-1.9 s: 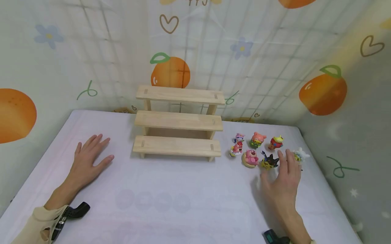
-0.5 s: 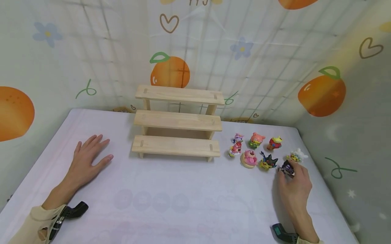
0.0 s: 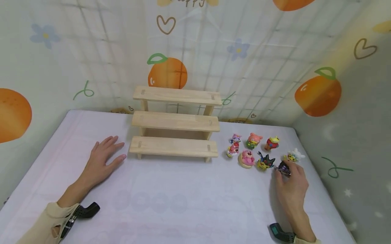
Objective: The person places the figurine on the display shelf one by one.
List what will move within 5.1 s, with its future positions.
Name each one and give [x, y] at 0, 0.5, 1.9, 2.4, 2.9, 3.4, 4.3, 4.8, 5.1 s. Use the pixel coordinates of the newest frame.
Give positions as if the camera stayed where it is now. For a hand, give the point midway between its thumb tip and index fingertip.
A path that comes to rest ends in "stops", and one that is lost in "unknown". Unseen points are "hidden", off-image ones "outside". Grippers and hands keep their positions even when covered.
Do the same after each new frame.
black and purple Kuromi figurine: [284, 169] [284, 168] [285, 168] [287, 166] [277, 164] [254, 165] [229, 158] [216, 152] [212, 149]
left hand: [140, 150] [144, 151] [147, 146] stops
right hand: [289, 164] [289, 163] [290, 163] [293, 161] [282, 160] [258, 163] [236, 155] [225, 150] [221, 147]

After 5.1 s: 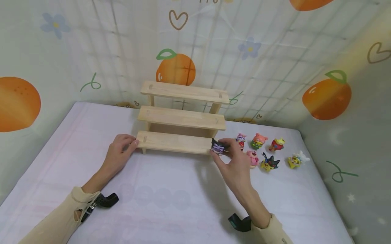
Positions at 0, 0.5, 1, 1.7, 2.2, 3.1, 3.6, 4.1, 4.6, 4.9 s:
black and purple Kuromi figurine: [218, 148] [209, 142] [198, 137] [186, 130] [176, 124] [163, 117] [153, 113] [149, 109] stops
right hand: [227, 147] [217, 142] [207, 136] [195, 130] [186, 125] [175, 119] [167, 115] [163, 112] stops

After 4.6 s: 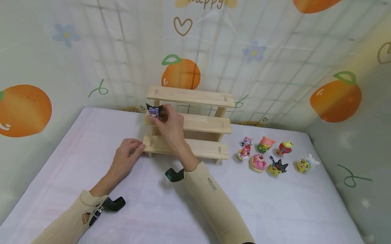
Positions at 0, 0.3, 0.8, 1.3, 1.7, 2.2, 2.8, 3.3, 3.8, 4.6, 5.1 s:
right hand: [169, 114] [169, 115] [181, 119] [194, 122] [205, 123] [221, 123] [249, 135] [257, 143] [255, 147] stops

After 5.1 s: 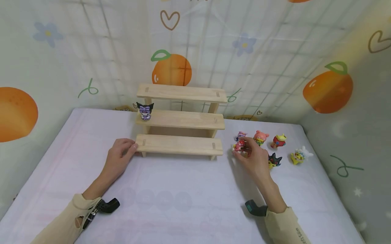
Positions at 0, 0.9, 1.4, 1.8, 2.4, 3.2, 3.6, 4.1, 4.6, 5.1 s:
pink bear figurine with red hat and white outfit: [239, 146] [239, 138] [230, 131] [219, 126] [204, 119] [194, 117] [184, 115] [175, 112] [169, 112] [166, 112]
right hand: [248, 144] [247, 136] [238, 130] [228, 123] [213, 117] [203, 117] [194, 115] [186, 114] [181, 114] [178, 115]

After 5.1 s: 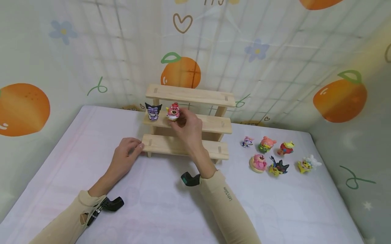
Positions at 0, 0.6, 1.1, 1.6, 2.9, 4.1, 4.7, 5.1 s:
right hand: [186, 116] [189, 119] [209, 123] [223, 126] [257, 142] [266, 152] [283, 156] [286, 159]

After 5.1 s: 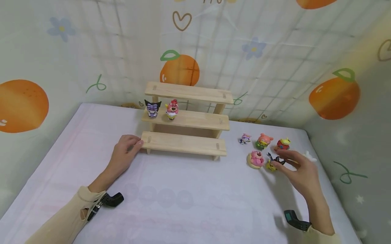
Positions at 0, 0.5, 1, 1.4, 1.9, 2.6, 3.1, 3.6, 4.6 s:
yellow Pikachu figurine with black hat: [274, 163] [275, 162] [275, 163] [279, 161] [280, 156] [266, 152] [249, 143] [243, 136] [229, 127]
right hand: [282, 155] [281, 158] [280, 162] [284, 161] [286, 156] [273, 153] [256, 144] [249, 138] [237, 129]

